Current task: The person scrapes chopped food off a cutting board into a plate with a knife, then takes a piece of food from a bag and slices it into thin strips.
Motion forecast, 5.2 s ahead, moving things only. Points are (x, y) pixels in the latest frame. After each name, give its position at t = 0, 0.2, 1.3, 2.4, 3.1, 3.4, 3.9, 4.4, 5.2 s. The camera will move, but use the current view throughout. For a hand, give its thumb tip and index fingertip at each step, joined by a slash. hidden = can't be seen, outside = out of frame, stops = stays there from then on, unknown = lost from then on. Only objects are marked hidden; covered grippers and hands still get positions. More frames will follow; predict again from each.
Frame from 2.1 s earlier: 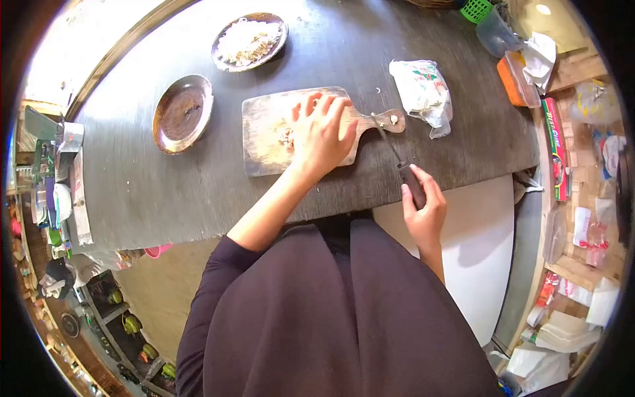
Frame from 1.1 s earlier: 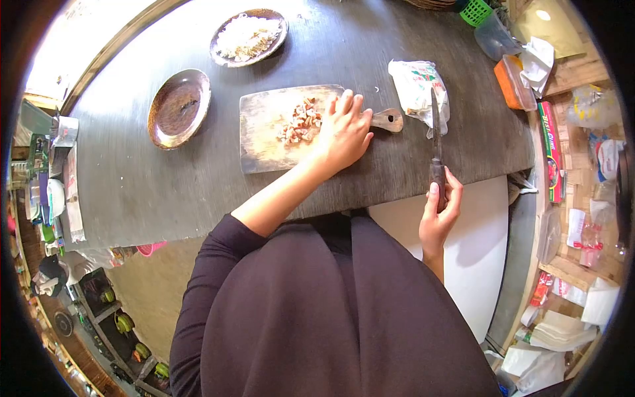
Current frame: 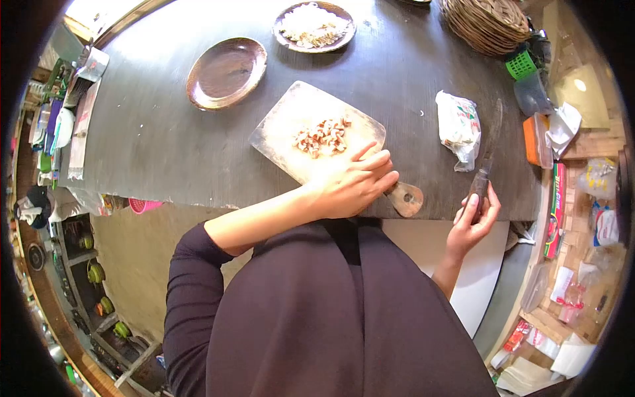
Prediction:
wooden cutting board: (319, 139) (306, 136) (235, 120) (203, 110) (203, 100) stops
dark-handled kitchen knife: (487, 164) (493, 164) (346, 81) (253, 116) (259, 75) (260, 68) (257, 60) (245, 78) (239, 72)
pile of chopped reddish food: (322, 137) (296, 137) (184, 119) (168, 98) (198, 76) (205, 68) (205, 55) (208, 56) (222, 56)
left hand: (373, 195)/(392, 174) (368, 184)/(369, 172) (302, 170)/(296, 168) (234, 165)/(234, 157) (232, 153)/(234, 145) (234, 153)/(236, 146) (236, 155)/(238, 147) (234, 155)/(235, 148) (232, 162)/(233, 152)
right hand: (473, 197)/(484, 184) (479, 194)/(491, 182) (366, 111)/(370, 82) (282, 121)/(273, 103) (281, 83)/(276, 66) (281, 77)/(279, 61) (276, 68)/(278, 53) (263, 87)/(263, 71) (252, 82)/(257, 69)

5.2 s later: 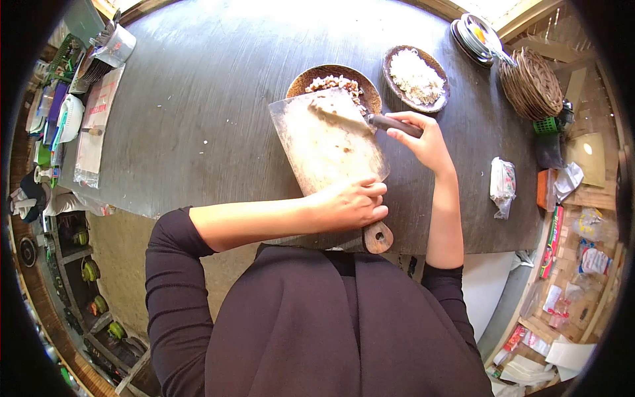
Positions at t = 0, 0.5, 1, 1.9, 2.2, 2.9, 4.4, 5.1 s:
wooden cutting board: (329, 147) (329, 148) (329, 148) (329, 148) (328, 148) (339, 171) (378, 178) (391, 187)
dark-handled kitchen knife: (367, 118) (380, 130) (386, 110) (392, 110) (387, 119) (406, 108) (427, 146) (400, 118)
right hand: (387, 137)/(386, 121) (403, 145)/(402, 127) (406, 129)/(407, 113) (413, 130)/(414, 113) (408, 137)/(408, 119) (423, 130)/(424, 113) (448, 169)/(448, 152) (429, 135)/(419, 121)

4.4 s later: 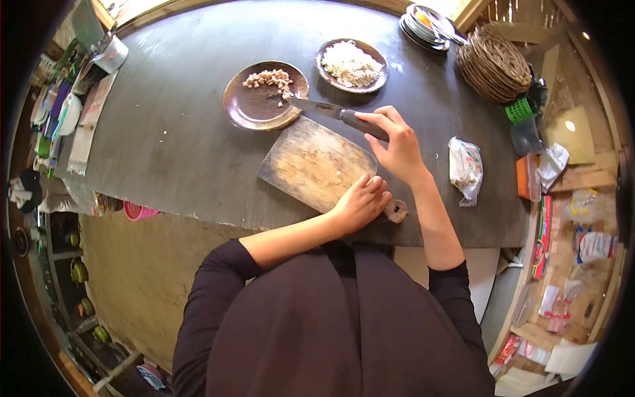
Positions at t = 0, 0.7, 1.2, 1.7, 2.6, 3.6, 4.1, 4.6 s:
dark-handled kitchen knife: (337, 112) (313, 92) (324, 94) (353, 115) (479, 229) (486, 231) (487, 221) (431, 183)
flat white piece of food: hidden hidden hidden hidden hidden hidden (477, 162) (322, 165)
left hand: (375, 206)/(381, 192) (325, 198)/(326, 181) (312, 194)/(313, 180) (310, 178)/(306, 176) (469, 186)/(482, 177) (470, 175)/(472, 171) (474, 170)/(473, 165) (320, 171)/(318, 163)
right hand: (368, 135)/(361, 114) (347, 106)/(331, 91) (358, 113)/(343, 97) (375, 144)/(376, 121) (475, 250)/(475, 240) (483, 249)/(482, 240) (483, 242)/(482, 232) (434, 209)/(435, 195)

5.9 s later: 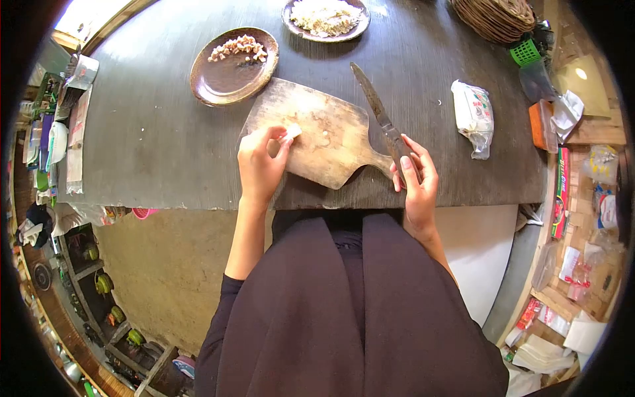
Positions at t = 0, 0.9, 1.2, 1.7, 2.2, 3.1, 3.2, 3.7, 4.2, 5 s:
dark-handled kitchen knife: (388, 127) (362, 126) (345, 121) (361, 107) (359, 103) (367, 103) (373, 103) (368, 110) (375, 106) (389, 106)
flat white piece of food: (292, 132) (324, 148) (322, 150) (334, 160) (327, 158) (336, 160) (337, 160) (330, 162) (335, 158) (337, 159)
left hand: (288, 139)/(281, 131) (317, 156)/(308, 130) (320, 157)/(306, 141) (326, 162)/(320, 149) (312, 153)/(309, 139) (321, 158)/(313, 133) (318, 156)/(309, 131) (309, 155)/(313, 138) (318, 166)/(305, 141) (311, 161)/(295, 134)
right hand: (401, 158)/(400, 136) (359, 173)/(362, 154) (341, 165)/(347, 149) (337, 160)/(352, 138) (337, 160)/(350, 137) (348, 162)/(360, 136) (351, 161)/(363, 135) (345, 163)/(360, 133) (346, 163)/(356, 130) (352, 165)/(370, 131)

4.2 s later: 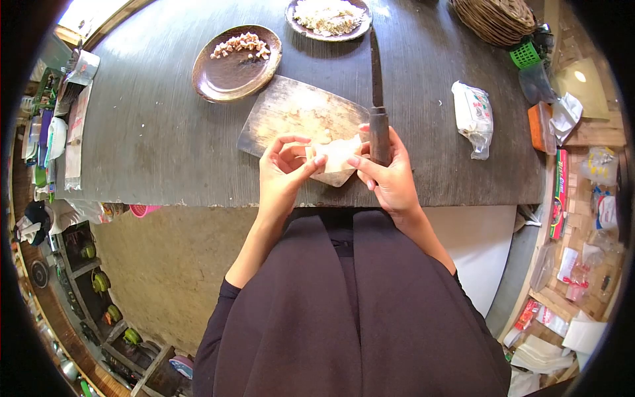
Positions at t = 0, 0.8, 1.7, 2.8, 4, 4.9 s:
dark-handled kitchen knife: (378, 104) (392, 104) (387, 128) (344, 155) (330, 144) (336, 147)
flat white piece of food: (337, 155) (340, 156) (315, 143) (307, 141) (305, 140) (311, 143)
left hand: (321, 162)/(307, 138) (314, 158)/(298, 131) (288, 133)/(283, 128) (288, 141)/(284, 123) (286, 142)/(278, 126) (307, 148)/(296, 133)
right hand: (349, 160)/(359, 127) (355, 162)/(373, 129) (378, 160)/(388, 150) (364, 177)/(366, 154) (353, 166)/(345, 138) (360, 169)/(347, 144)

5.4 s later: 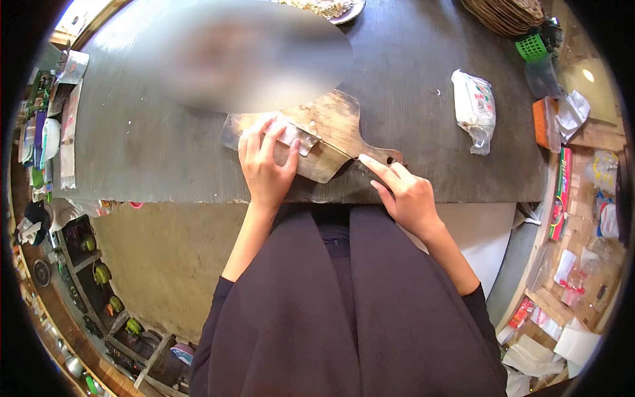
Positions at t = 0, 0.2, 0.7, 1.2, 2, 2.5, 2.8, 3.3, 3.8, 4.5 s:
dark-handled kitchen knife: (349, 157) (360, 165) (372, 162) (373, 150) (368, 160) (364, 167) (376, 157) (366, 161) (357, 157) (358, 153)
flat white piece of food: (297, 138) (297, 137) (296, 136) (301, 139) (289, 133) (286, 133) (283, 132) (271, 129) (272, 102) (280, 133)
left hand: (293, 142)/(282, 127) (293, 142)/(283, 127) (295, 137)/(289, 113) (292, 114)/(291, 105) (261, 127)/(253, 118) (262, 127)/(256, 122) (258, 120)/(253, 118) (283, 152)/(284, 143) (252, 108)/(256, 94) (261, 147)/(254, 135)
right hand: (376, 184)/(365, 156) (384, 192)/(374, 165) (392, 192)/(386, 165) (392, 181)/(389, 150) (391, 191)/(384, 164) (388, 195)/(381, 169) (394, 189)/(391, 160) (388, 191)/(383, 163) (379, 186)/(375, 157) (378, 184)/(376, 155)

